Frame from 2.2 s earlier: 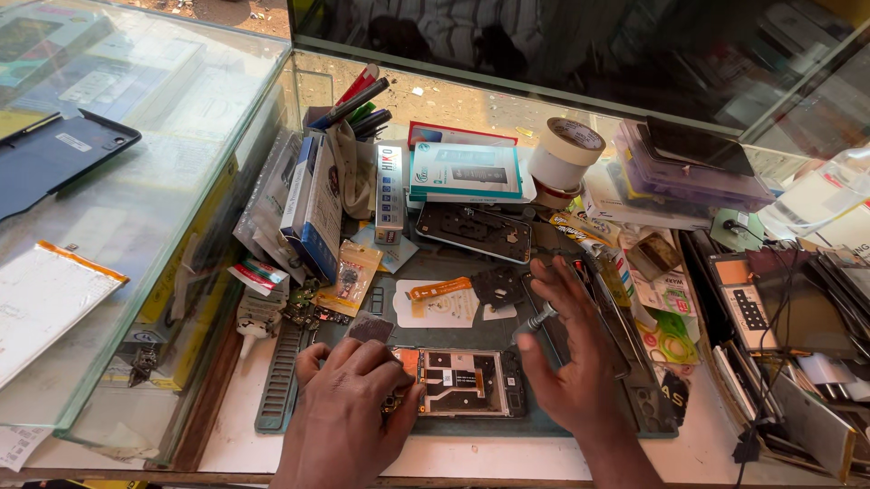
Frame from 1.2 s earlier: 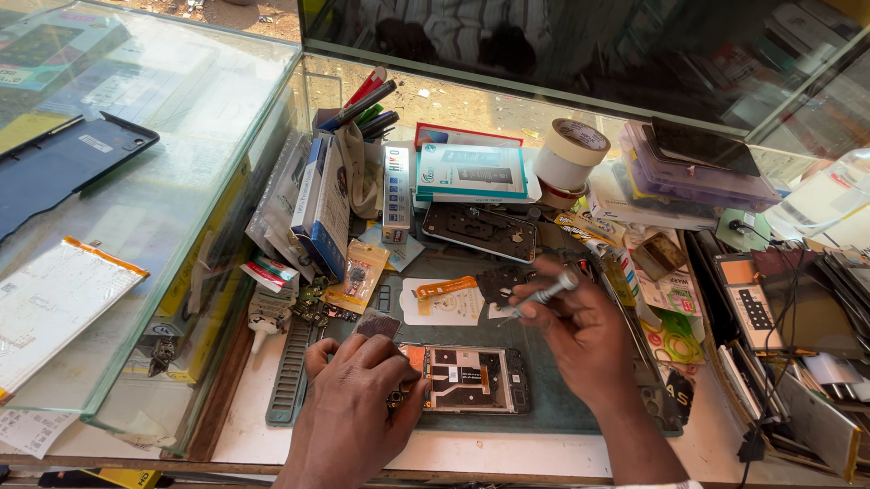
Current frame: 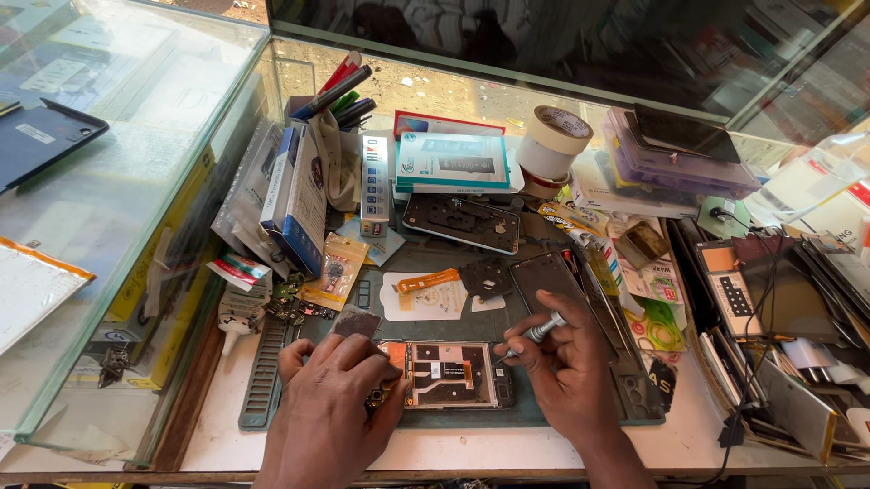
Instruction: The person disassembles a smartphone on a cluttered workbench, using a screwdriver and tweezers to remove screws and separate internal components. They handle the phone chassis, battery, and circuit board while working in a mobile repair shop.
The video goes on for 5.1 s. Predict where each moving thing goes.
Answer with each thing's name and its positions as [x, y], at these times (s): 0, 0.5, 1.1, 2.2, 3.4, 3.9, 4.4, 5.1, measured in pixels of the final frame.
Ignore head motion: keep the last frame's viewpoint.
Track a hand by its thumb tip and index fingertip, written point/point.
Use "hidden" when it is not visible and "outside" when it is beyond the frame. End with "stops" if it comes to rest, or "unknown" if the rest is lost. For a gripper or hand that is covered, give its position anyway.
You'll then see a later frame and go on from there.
silver precision screwdriver: [540, 330] [530, 341] [521, 341] [519, 335] [518, 336] [527, 328] [531, 315] [507, 261]
right hand: [518, 343]/[541, 293] [499, 355]/[527, 306] [503, 355]/[513, 310] [531, 342]/[524, 288] [525, 350]/[521, 293] [512, 344]/[528, 282] [520, 328]/[537, 279] [494, 267]/[498, 260]

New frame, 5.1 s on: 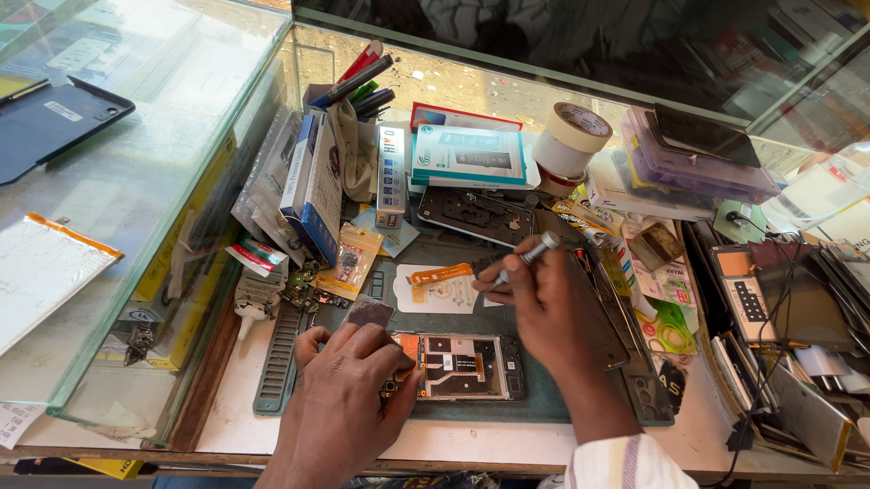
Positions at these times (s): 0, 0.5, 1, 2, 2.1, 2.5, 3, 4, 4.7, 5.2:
silver precision screwdriver: [523, 259] [548, 343] [543, 349] [545, 335] [541, 343] [547, 334] [548, 336] [501, 255] [563, 338] [582, 361]
left hand: [416, 374]/[404, 372] [414, 376]/[404, 374] [415, 377]/[404, 375] [413, 378]/[402, 375] [414, 376]/[403, 374] [414, 376]/[402, 373] [412, 379]/[402, 371] [416, 374]/[402, 370] [412, 376]/[402, 366] [398, 381]/[389, 365]
right hand: [511, 264]/[515, 258] [527, 358]/[553, 309] [529, 363]/[535, 321] [540, 348]/[539, 295] [537, 347]/[536, 295] [543, 351]/[528, 298] [545, 354]/[533, 297] [490, 260]/[495, 251] [539, 350]/[558, 339] [604, 341]/[612, 331]

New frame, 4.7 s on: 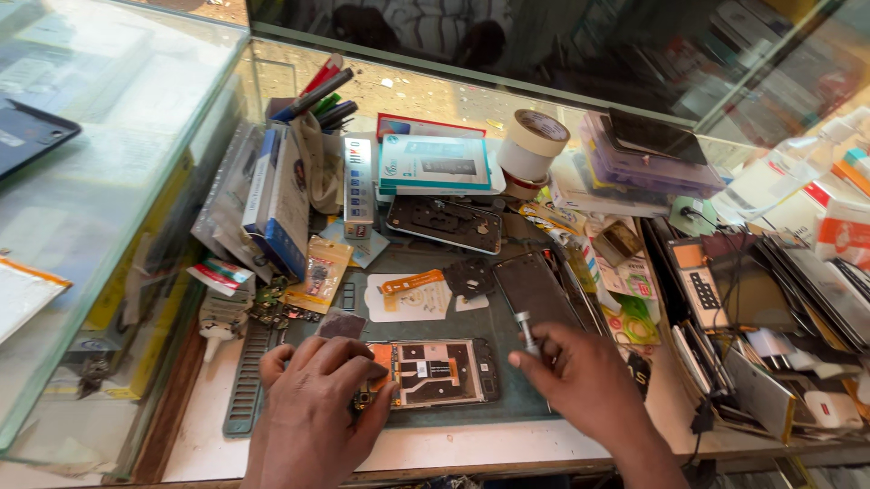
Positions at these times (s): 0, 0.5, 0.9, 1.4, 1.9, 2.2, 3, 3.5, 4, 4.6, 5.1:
silver precision screwdriver: [529, 340] [544, 360] stops
metal tweezers: [583, 295] [583, 295] [579, 291] [616, 398] [559, 422] [559, 423] [553, 397] [556, 408] [544, 432] [537, 482] [548, 452]
opened smartphone chassis: [419, 374] [410, 376] [414, 376] [428, 374] [413, 381] [409, 383] [402, 379] [400, 386] [393, 401] [401, 399] [407, 397]
small black speaker cover: [485, 369] [485, 369] [485, 369] [485, 369] [485, 369] [485, 369] [485, 369] [468, 398] [452, 423] [458, 417] [462, 415]
left hand: [388, 386]/[377, 376] [375, 391]/[365, 377] [384, 401]/[377, 355] [437, 417]/[426, 348] [473, 427]/[456, 339] [462, 446]/[452, 342] [458, 461]/[446, 350] [445, 456]/[442, 366] [413, 471]/[452, 390] [429, 462]/[461, 383] [444, 472]/[462, 377]
right hand: [513, 351]/[531, 339] [573, 338]/[581, 327] [590, 320]/[595, 301] [584, 397]/[583, 383] [521, 418]/[521, 401] [521, 418]/[518, 398] [504, 393]/[501, 383] [511, 405]/[505, 397] [491, 436]/[494, 427] [490, 449]/[502, 442] [501, 436]/[508, 427]

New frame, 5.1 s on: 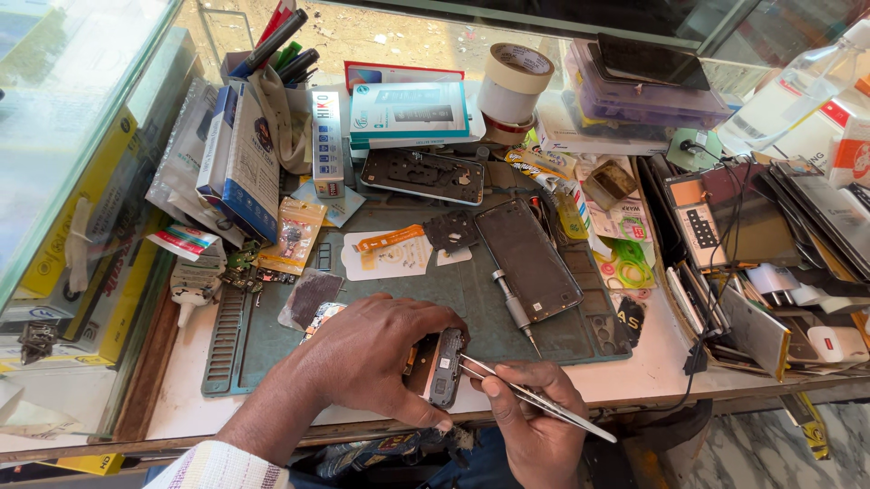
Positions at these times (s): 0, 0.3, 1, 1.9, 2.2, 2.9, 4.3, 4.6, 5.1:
metal tweezers: [538, 399] [556, 385] [550, 344] [520, 260] [496, 252] [592, 262] [456, 216] [515, 174] [571, 150]
opened smartphone chassis: [394, 353] [391, 345] [384, 337] [388, 336] stops
small black speaker cover: [446, 367] [447, 355] [481, 330] [523, 198] hidden hidden hidden hidden hidden
black motherboard cover plate: [450, 231] [450, 231] [450, 231] [450, 231] [449, 224] [520, 243] stops
orange flex cable: [389, 238] [389, 238] [389, 238] [389, 238] [389, 238] [389, 238] [402, 240] [445, 184] [496, 177]
left hand: [433, 422]/[451, 330] [446, 415]/[449, 317] [450, 398]/[443, 310] [482, 374]/[444, 299] [481, 374]/[445, 297] [482, 370]/[441, 298] stops
right hand: [495, 386]/[502, 377] [517, 366]/[512, 345] [489, 327]/[511, 319] [494, 250]/[501, 233] [476, 238]/[477, 225] [561, 249]/[564, 236] [443, 228]/[443, 211] [483, 191]/[492, 176] [545, 162]/[557, 150]

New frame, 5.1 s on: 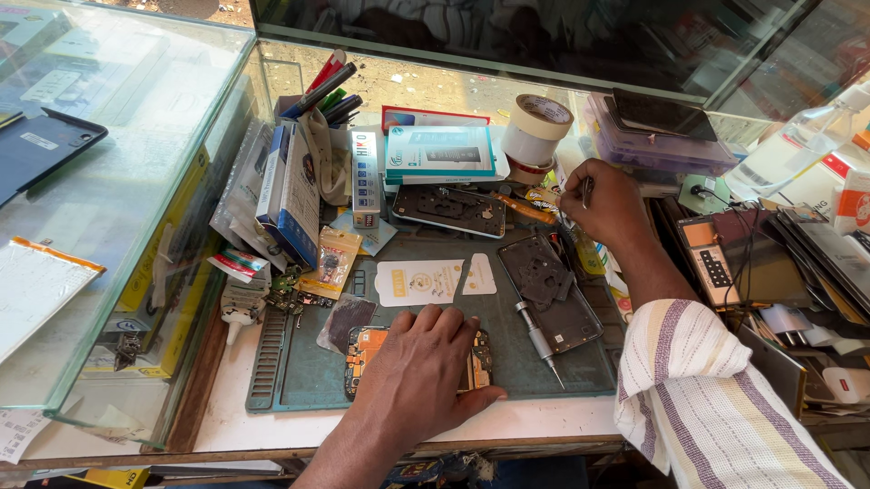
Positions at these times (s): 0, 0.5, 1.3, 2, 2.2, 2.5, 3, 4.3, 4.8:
metal tweezers: [586, 192] [583, 186] [580, 386] [516, 362] [501, 360] [484, 362] [484, 362] [563, 360] [640, 333]
left hand: [503, 397]/[466, 328] [505, 399]/[466, 324] [476, 418]/[466, 314] [489, 413]/[466, 310] [490, 415]/[472, 314] [487, 416]/[479, 317] [488, 417]/[482, 319] [493, 417]/[474, 318] [487, 408]/[468, 320]
right hand: [561, 202]/[572, 191] [548, 191]/[558, 185] [532, 367]/[517, 337] [480, 359]/[489, 348] [484, 353]/[496, 344] [486, 354]/[496, 336] [498, 357]/[503, 335] [559, 354]/[555, 319] [615, 355]/[650, 390]

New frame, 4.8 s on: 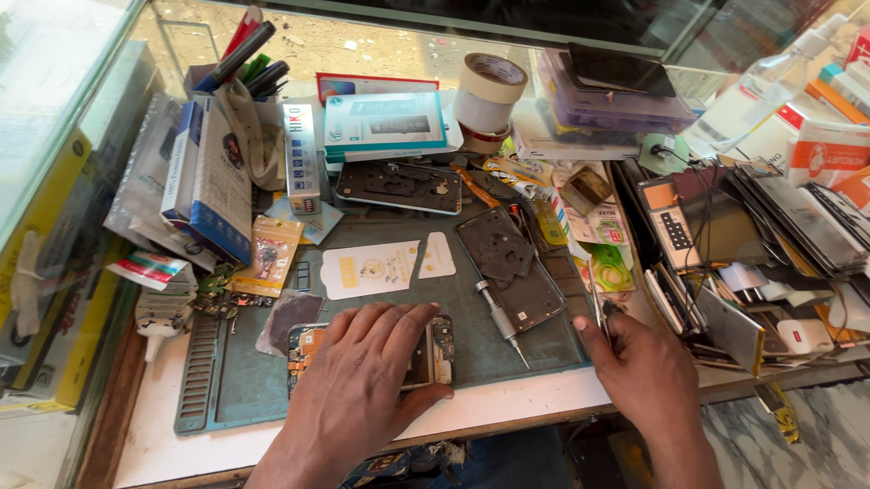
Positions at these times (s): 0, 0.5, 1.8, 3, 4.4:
metal tweezers: [598, 307] [570, 310] stops
opened smartphone chassis: [372, 356] [371, 354] [376, 354] [343, 302] [300, 436]
phone display panel: hidden hidden hidden [356, 375] [387, 338]
left hand: [450, 393]/[424, 303] [448, 392]/[419, 300] [446, 392]/[434, 296] [253, 321]/[275, 293] [213, 438]/[221, 427]
right hand: [579, 323]/[614, 354] [551, 330]/[565, 329] [448, 326]/[446, 312] [473, 290]/[452, 273] [439, 323]/[431, 313]

